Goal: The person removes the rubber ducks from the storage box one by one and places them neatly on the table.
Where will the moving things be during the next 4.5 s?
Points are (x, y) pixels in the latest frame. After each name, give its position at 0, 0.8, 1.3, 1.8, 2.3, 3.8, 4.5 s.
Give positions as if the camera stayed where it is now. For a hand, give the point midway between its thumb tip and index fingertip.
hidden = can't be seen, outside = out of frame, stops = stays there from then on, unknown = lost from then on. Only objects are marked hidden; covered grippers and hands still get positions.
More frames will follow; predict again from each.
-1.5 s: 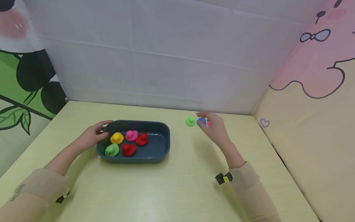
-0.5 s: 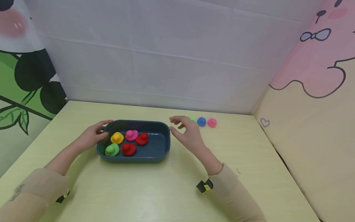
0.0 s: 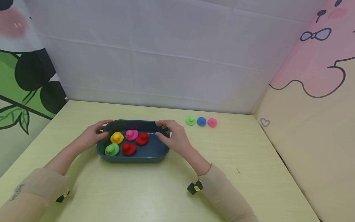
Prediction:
red rubber duck: (142, 139) (142, 139) (142, 139) (141, 140) (142, 140) (149, 132) (158, 127)
right hand: (152, 129) (139, 135) (139, 135) (139, 137) (139, 136) (146, 129) (154, 124)

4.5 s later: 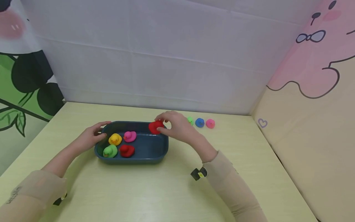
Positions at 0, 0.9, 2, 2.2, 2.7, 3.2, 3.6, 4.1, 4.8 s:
red rubber duck: (156, 128) (177, 118) (206, 112) (210, 111) (218, 112) (222, 114) (225, 117) (226, 120) (224, 123)
right hand: (153, 125) (172, 117) (201, 112) (205, 112) (213, 112) (217, 114) (220, 117) (220, 119) (219, 122)

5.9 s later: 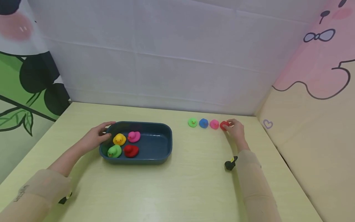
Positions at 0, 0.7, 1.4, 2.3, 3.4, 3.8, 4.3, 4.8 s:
right hand: (220, 123) (222, 121) (222, 117) (210, 110) (182, 117) (168, 123) (152, 129) (138, 137)

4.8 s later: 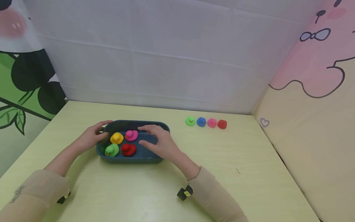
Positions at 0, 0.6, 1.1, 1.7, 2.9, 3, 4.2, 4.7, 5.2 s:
red rubber duck: (129, 150) (129, 150) (129, 150) (128, 150) (129, 149) (130, 148) (147, 138) (156, 133) (166, 131)
right hand: (135, 136) (125, 142) (123, 145) (122, 147) (122, 148) (124, 147) (140, 136) (150, 132) (161, 129)

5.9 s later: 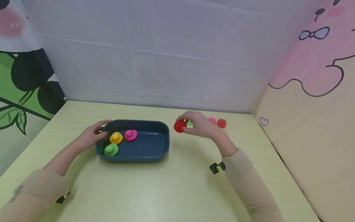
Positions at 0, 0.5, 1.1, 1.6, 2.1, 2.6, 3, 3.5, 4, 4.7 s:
red rubber duck: (180, 126) (187, 124) (192, 126) (193, 129) (193, 132) stops
right hand: (175, 126) (182, 125) (188, 126) (189, 129) (188, 133) (187, 133) (187, 133) (186, 132) (188, 129) (183, 126)

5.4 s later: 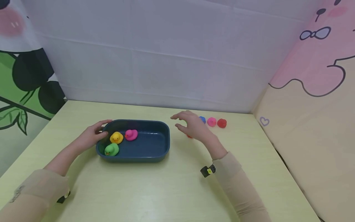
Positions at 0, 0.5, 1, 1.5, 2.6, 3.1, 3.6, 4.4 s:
right hand: (169, 122) (157, 121) (144, 123) (135, 129) (123, 135) (125, 136) (126, 137) (127, 140)

